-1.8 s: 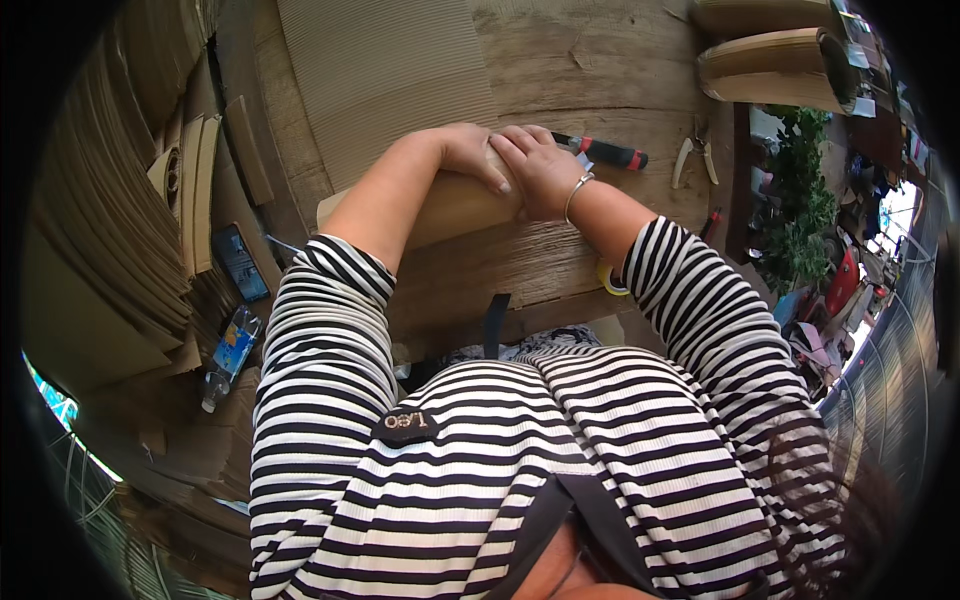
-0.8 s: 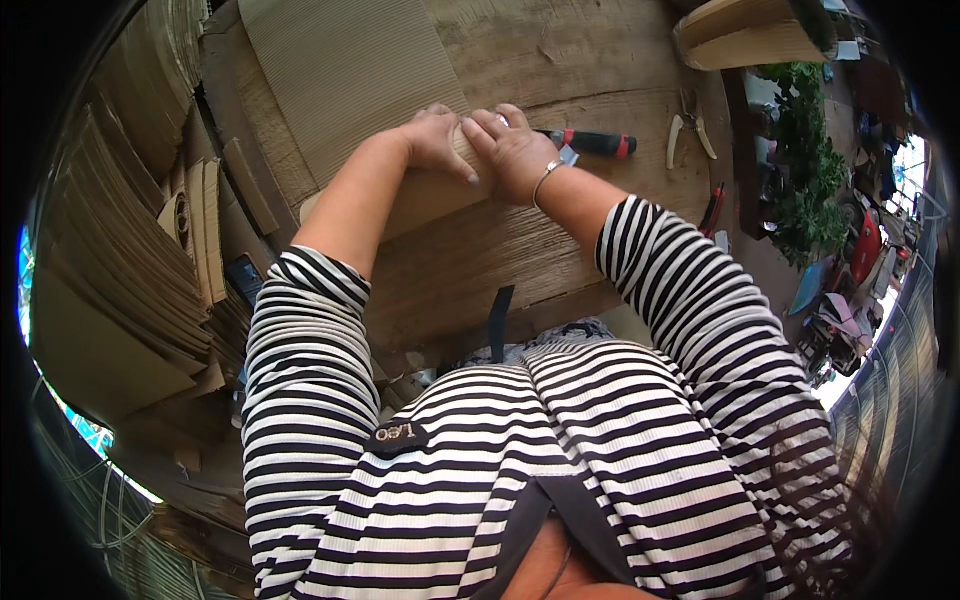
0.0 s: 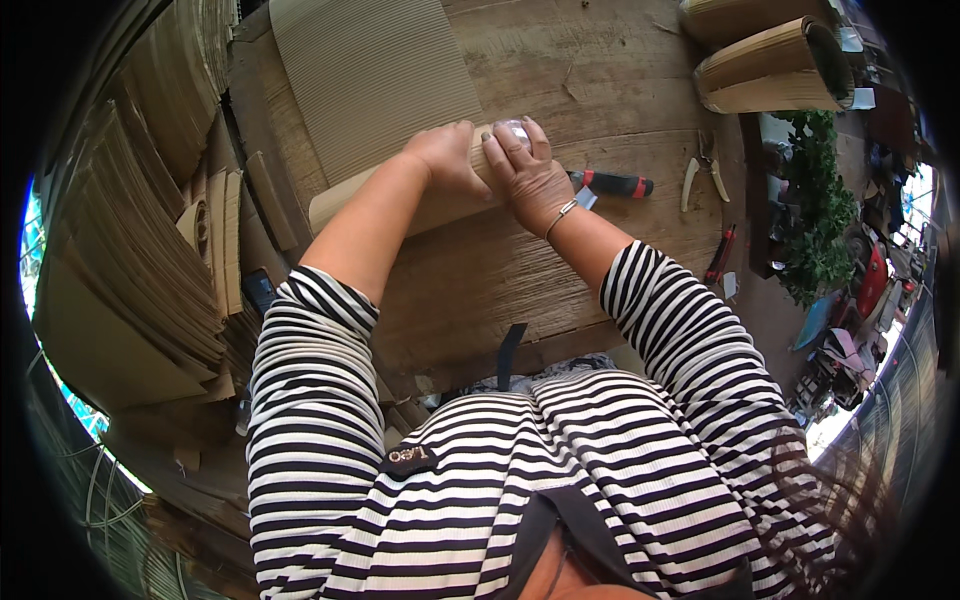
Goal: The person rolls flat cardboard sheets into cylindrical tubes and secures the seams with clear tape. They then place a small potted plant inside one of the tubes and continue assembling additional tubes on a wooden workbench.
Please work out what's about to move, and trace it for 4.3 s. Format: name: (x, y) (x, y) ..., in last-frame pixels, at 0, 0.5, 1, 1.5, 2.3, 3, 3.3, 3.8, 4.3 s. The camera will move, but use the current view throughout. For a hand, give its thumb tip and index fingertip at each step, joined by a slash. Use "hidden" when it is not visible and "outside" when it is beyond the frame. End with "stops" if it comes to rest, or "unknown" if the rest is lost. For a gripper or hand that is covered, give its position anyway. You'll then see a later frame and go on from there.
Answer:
rolled corrugated cardboard tube: (405, 186) (393, 165) (393, 143) (449, 280) (460, 283) (448, 236) (493, 247) (510, 235) (497, 238)
flat corrugated cardboard sheet: (375, 72) (375, 72) (370, 29) (421, 148) (409, 134) stops
clear plastic bottle: (513, 138) (506, 147) (487, 93) (548, 245) (569, 239) (559, 212) (594, 231) hidden hidden
left hand: (485, 198)/(465, 142) (480, 172)/(455, 98) (454, 140)/(443, 86) (521, 296)/(508, 235) (527, 292)/(519, 232) (523, 256)/(512, 219) (564, 241)/(556, 210) (590, 234)/(582, 193) (582, 244)/(571, 197)
right hand: (505, 177)/(486, 138) (506, 166)/(477, 100) (471, 118)/(492, 104) (529, 276)/(544, 245) (545, 291)/(531, 231) (547, 219)/(565, 177) (574, 248)/(581, 211) (568, 270)/(565, 209) (568, 282)/(555, 212)

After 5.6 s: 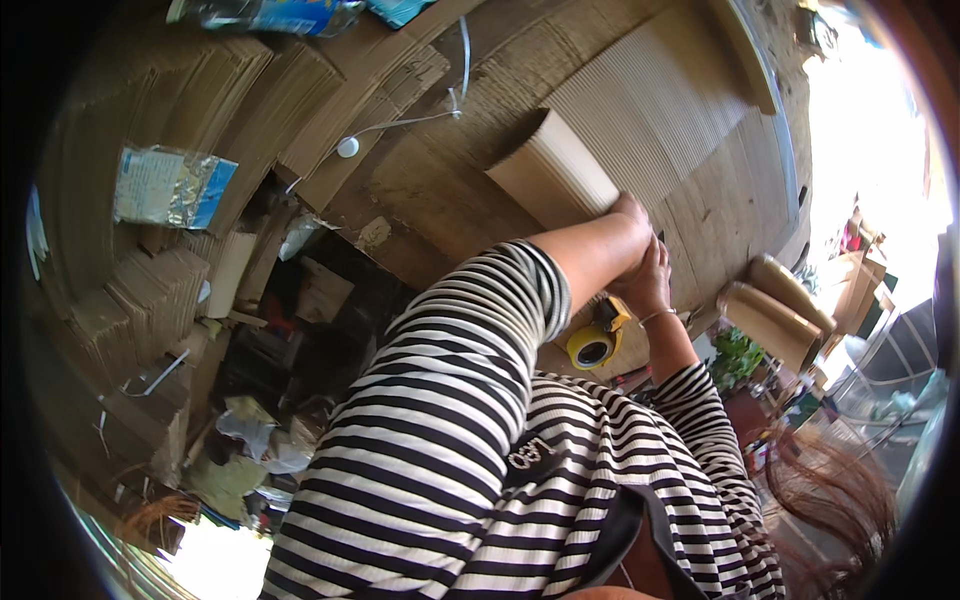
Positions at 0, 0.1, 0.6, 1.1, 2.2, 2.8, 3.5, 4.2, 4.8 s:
rolled corrugated cardboard tube: (570, 192) (576, 191) (592, 191) (573, 180) (556, 222) (554, 233) (543, 231) (544, 204) (567, 209)
left hand: (628, 262)/(638, 233) (635, 264)/(643, 236) (647, 271)/(655, 241) (618, 274)/(629, 239) (565, 270)/(618, 221) (568, 286)/(611, 232) (580, 283)/(591, 228) (614, 256)/(615, 232) (640, 244)/(639, 231)
right hand: (599, 282)/(653, 229) (604, 276)/(650, 226) (616, 273)/(631, 223) (605, 274)/(651, 218) (638, 272)/(669, 254) (598, 288)/(620, 258) (595, 296)/(628, 238) (605, 296)/(635, 231) (607, 296)/(635, 229)

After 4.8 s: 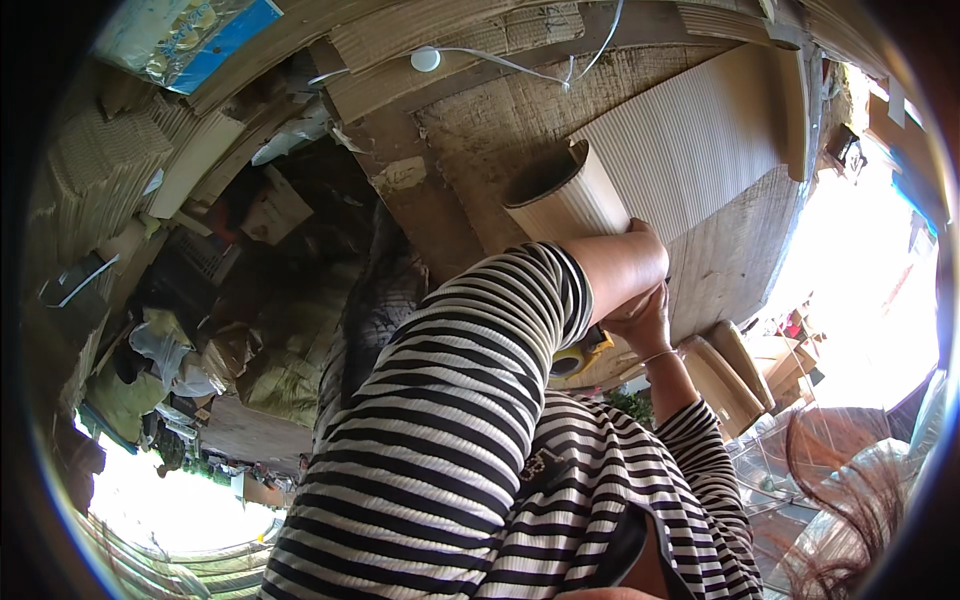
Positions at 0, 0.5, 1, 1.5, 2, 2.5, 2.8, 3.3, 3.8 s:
rolled corrugated cardboard tube: (585, 217) (583, 218) (590, 211) (598, 233) (601, 227) (595, 228) (596, 232) (597, 216) (592, 219)
left hand: (639, 276)/(639, 263) (618, 291)/(645, 268) (626, 286)/(644, 253) (614, 198)/(603, 161) (592, 151)/(590, 145) (600, 133)/(597, 128) (639, 214)/(664, 203) (583, 259)/(652, 232) (579, 258)/(647, 233)
right hand: (602, 320)/(651, 267) (612, 317)/(635, 260) (600, 297)/(664, 260) (608, 303)/(664, 262) (609, 308)/(668, 265) (605, 304)/(663, 263) (598, 299)/(661, 258) (627, 284)/(665, 256) (642, 304)/(649, 297)

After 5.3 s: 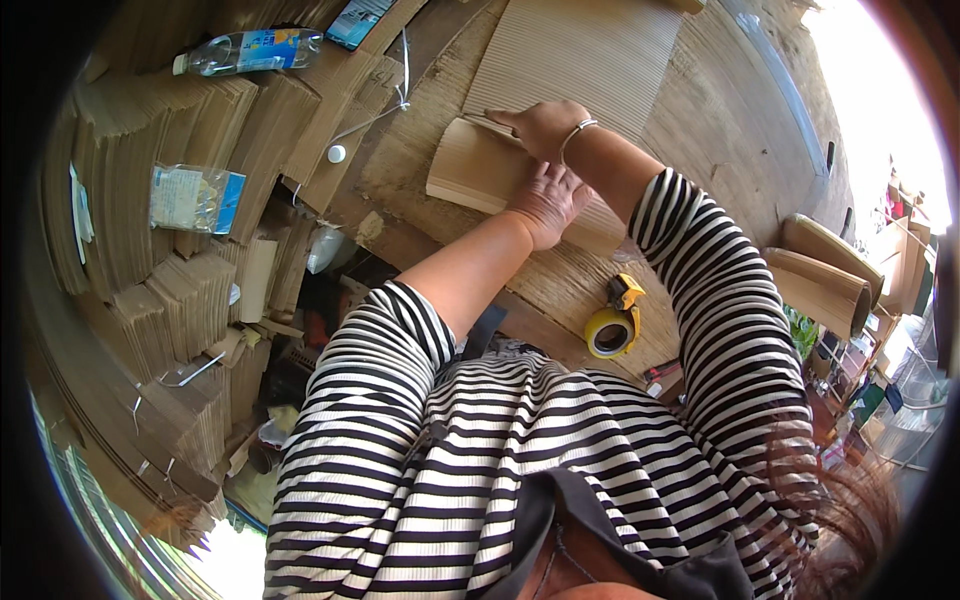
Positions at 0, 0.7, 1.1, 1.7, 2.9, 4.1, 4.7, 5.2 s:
rolled corrugated cardboard tube: (518, 183) (527, 186) (528, 184) (530, 184) (449, 207) (444, 216) stops
flat corrugated cardboard sheet: (578, 57) (578, 57) (575, 75) (608, 64) (598, 77) stops
clear plastic bottle: hidden (631, 227) (631, 228) (632, 228) (555, 225) (551, 241) (534, 251) (553, 241)
red and black utility knife: (502, 126) (676, 211) (687, 214) stops
yellow tape dispenser: (615, 319) (615, 319) (615, 319) (615, 319) (615, 319) (615, 319) (598, 295) (564, 273)
left hand: (560, 222)/(585, 178) (554, 223)/(588, 171) (552, 227)/(587, 172) (555, 230)/(590, 173) (526, 195)/(529, 193) (496, 252)/(526, 218) (487, 256)/(515, 219) (502, 268)/(530, 242)
right hand: (524, 134)/(495, 115) (681, 222)/(669, 198) (610, 117)/(632, 132) (663, 113)/(685, 113) (523, 255)/(531, 217) (516, 268)/(525, 242) (609, 313)/(622, 296) (561, 288)/(605, 248)

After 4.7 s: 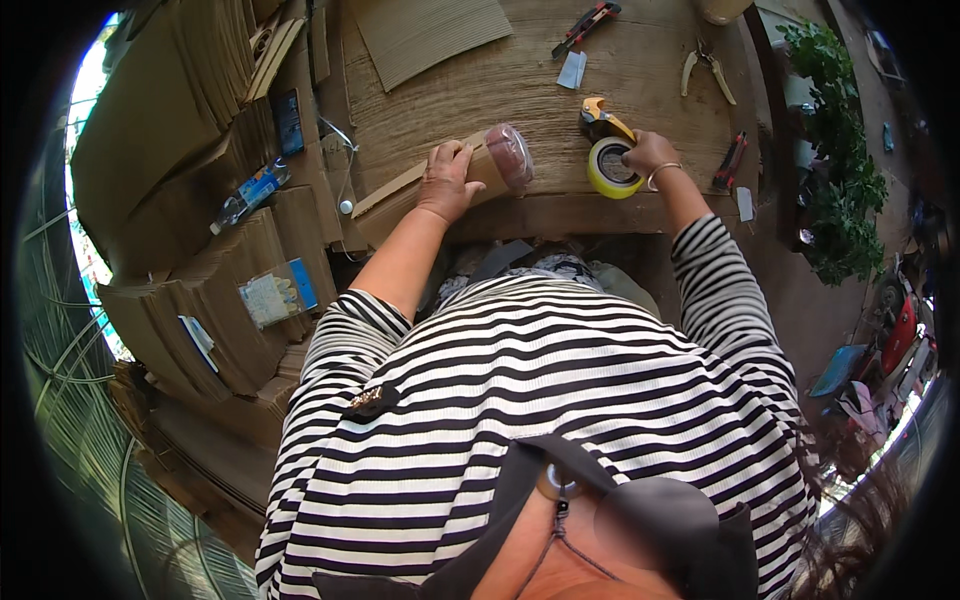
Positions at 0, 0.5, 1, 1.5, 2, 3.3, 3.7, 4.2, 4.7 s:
rolled corrugated cardboard tube: (423, 189) (427, 188) (431, 189) (436, 190) (424, 184) (401, 138) (410, 129) (436, 192) (403, 166)
clear plastic bottle: (509, 156) (505, 137) (508, 137) (510, 137) (513, 137) (487, 86) (483, 87) (512, 141) (478, 109)
yellow tape dispenser: (610, 151) (511, 144) (508, 149) (512, 134) (512, 181) (477, 119) (526, 197) (533, 210) (488, 175)
left hand: (481, 187)/(472, 147) (495, 186)/(491, 151) (499, 172)/(493, 157) (500, 179)/(501, 156) (496, 176)/(488, 138) (467, 130)/(459, 66) (462, 126)/(455, 63) (470, 160)/(490, 128) (470, 153)/(454, 94)
right hand: (629, 156)/(630, 137) (510, 153)/(523, 103) (493, 150)/(516, 113) (491, 133)/(506, 101) (514, 216)/(523, 171) (477, 162)/(484, 119) (527, 231)/(525, 190) (532, 237)/(534, 201) (499, 219)/(500, 174)

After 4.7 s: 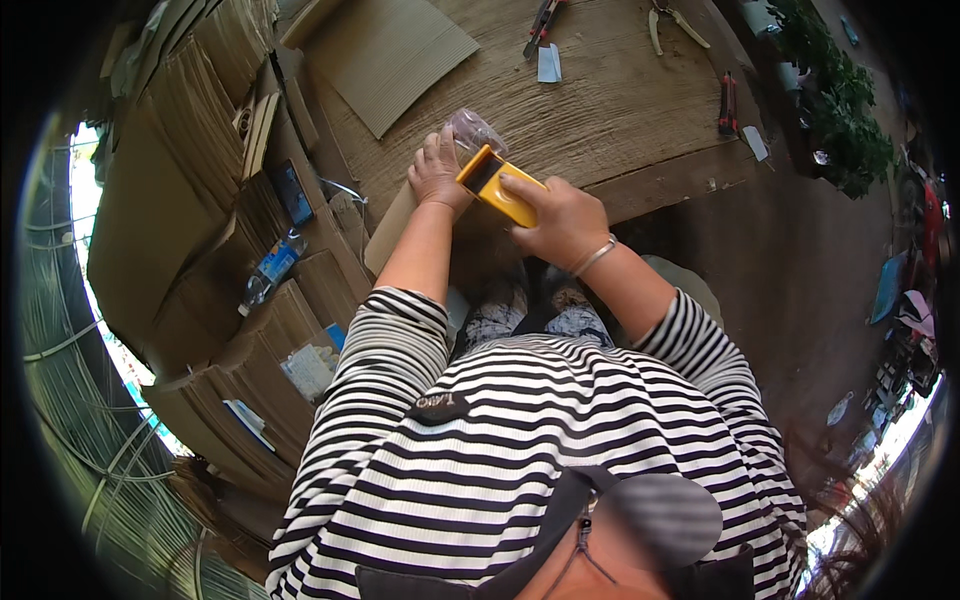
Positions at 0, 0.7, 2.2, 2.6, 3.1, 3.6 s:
rolled corrugated cardboard tube: (417, 207) (401, 173) (445, 193) (403, 174) (384, 143) (371, 130)
clear plastic bottle: (474, 132) (445, 113) (501, 134) (470, 113) (437, 81) (420, 74)
yellow tape dispenser: (502, 187) (496, 166) (533, 187) (512, 163) (468, 122) (497, 147)
left hand: (479, 177)/(445, 123) (409, 130)/(385, 101) (470, 145)/(472, 117) (471, 149)/(436, 95) (396, 102)/(369, 75) (419, 110)/(386, 63)
right hand: (526, 229)/(513, 183) (510, 199)/(497, 164) (547, 219)/(537, 175) (534, 204)/(518, 153) (483, 156)/(473, 120) (508, 178)/(494, 135)

